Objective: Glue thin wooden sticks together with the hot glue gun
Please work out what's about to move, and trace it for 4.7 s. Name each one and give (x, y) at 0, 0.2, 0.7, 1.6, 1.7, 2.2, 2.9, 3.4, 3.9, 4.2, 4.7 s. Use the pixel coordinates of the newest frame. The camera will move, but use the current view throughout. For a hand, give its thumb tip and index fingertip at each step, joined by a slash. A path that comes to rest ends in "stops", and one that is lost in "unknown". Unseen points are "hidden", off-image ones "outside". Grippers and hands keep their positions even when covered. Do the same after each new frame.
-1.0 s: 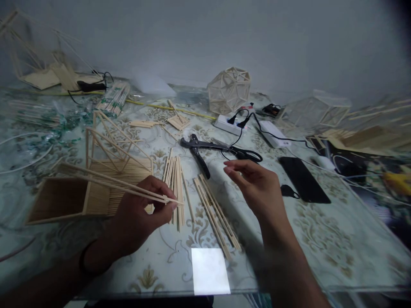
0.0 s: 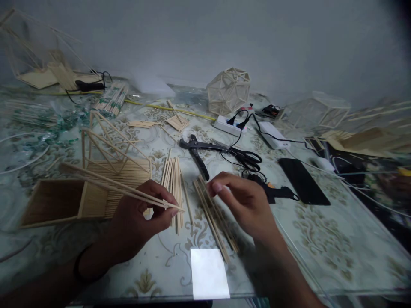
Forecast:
glued pair of wooden sticks: (122, 187) (120, 189) (120, 193) (119, 208) (120, 211) (148, 200) (186, 198) (186, 201) (186, 195) (185, 195) (192, 198)
left hand: (175, 208)/(169, 209) (173, 208)/(167, 208) (173, 208)/(169, 208) (175, 209)/(180, 209) (176, 209)/(177, 211) (168, 200)/(170, 198) (144, 197)/(147, 208) (134, 196)/(148, 202) (148, 194)/(147, 191) (140, 194)/(145, 190) (141, 194)/(139, 195)
right hand: (212, 184)/(208, 193) (194, 203)/(188, 208) (182, 215)/(179, 218) (184, 210)/(179, 210) (186, 212)/(179, 209) (197, 200)/(195, 208) (236, 196)/(235, 203) (235, 202)/(234, 204) (234, 199)/(232, 197) (236, 195)/(231, 187) (242, 200)/(239, 196)

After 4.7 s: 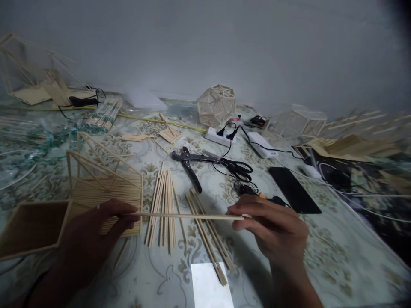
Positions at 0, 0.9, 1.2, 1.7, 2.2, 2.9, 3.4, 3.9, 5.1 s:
glued pair of wooden sticks: (182, 216) (176, 203) (174, 204) (173, 205) (172, 205) (171, 199) (170, 202) (170, 199) (168, 205)
left hand: (130, 213)/(129, 214) (137, 209)/(130, 221) (138, 211)/(130, 224) (139, 211)/(131, 222) (138, 211)/(130, 223) (134, 210)/(129, 224) (137, 211)/(130, 225) (135, 210)/(127, 223) (137, 207)/(129, 218)
right hand: (231, 218)/(228, 214) (244, 195)/(234, 195) (235, 192)/(228, 188) (219, 196)/(222, 200) (227, 191)/(218, 186) (218, 195)/(214, 193) (200, 207)/(198, 215) (219, 188)/(220, 191) (224, 205)/(216, 194)

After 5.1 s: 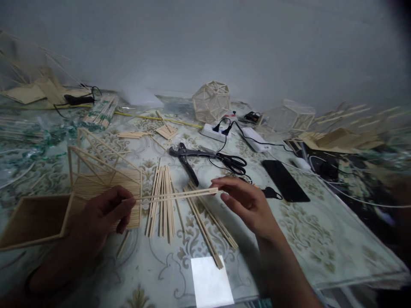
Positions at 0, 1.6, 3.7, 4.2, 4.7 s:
glued pair of wooden sticks: (167, 197) (148, 241) hidden (113, 262) (113, 263)
left hand: (138, 199)/(130, 210) (157, 238)/(155, 242) unknown
right hand: (219, 194)/(212, 185) (178, 198)/(163, 203) (174, 188)/(122, 197) (170, 202)/(155, 201) (142, 223)/(138, 227)

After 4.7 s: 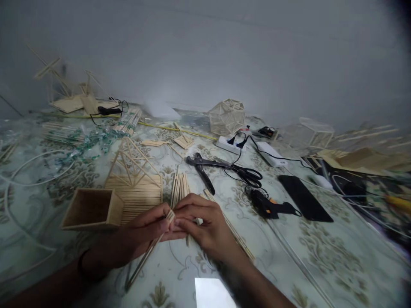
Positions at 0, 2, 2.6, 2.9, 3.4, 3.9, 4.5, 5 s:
glued pair of wooden sticks: (150, 250) (151, 269) (147, 262) (144, 258) (142, 260) (143, 252) (143, 253) (148, 251)
left hand: (167, 220)/(168, 230) (174, 244)/(173, 251) (166, 236)/(171, 248) (163, 233)/(181, 228) (167, 233)/(166, 253) (170, 221)/(179, 230) (173, 221)/(172, 237) (180, 225)/(174, 240)
right hand: (172, 219)/(169, 223) (179, 209)/(177, 209) (169, 265)/(168, 247) (170, 249)/(169, 224) (188, 211)/(187, 211) (227, 179)/(221, 174) (235, 175)/(230, 175) (185, 219)/(182, 215)

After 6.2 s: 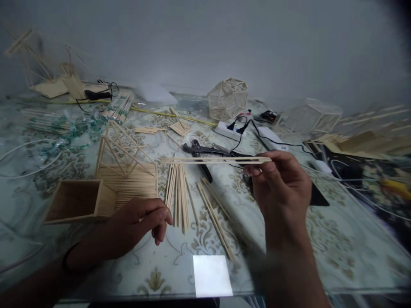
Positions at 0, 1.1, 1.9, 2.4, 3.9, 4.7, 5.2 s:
glued pair of wooden sticks: (215, 160) (207, 186) (208, 187) (203, 196) (240, 200) (236, 202) (236, 202)
single thin wooden stick: (192, 204) (192, 204) (192, 204) (192, 204) (192, 204) (172, 213) (158, 220)
left hand: (167, 210)/(167, 231) (159, 197)/(149, 221) (157, 201)/(147, 222) (166, 214)/(160, 229) unknown
right hand: (262, 161)/(262, 158) (256, 177)/(246, 172) (254, 174)/(247, 170) (250, 167)/(238, 170) (261, 223)/(263, 221) (200, 207)/(193, 194) (176, 226)/(171, 228)

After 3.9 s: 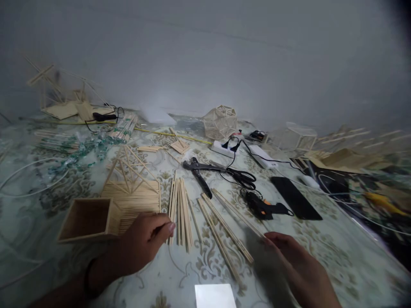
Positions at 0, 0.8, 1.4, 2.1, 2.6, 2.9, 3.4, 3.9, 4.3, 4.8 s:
black hot glue gun: (265, 208) (265, 208) (265, 208) (264, 205) (290, 199) (319, 191) (237, 208) (219, 220) (217, 223) (224, 217)
single thin wooden stick: (195, 221) (179, 229) (166, 236) (164, 243) (166, 246) stops
right hand: (263, 239)/(264, 237) (203, 223)/(195, 211) (182, 243)/(177, 245) (272, 214)/(261, 199) unknown

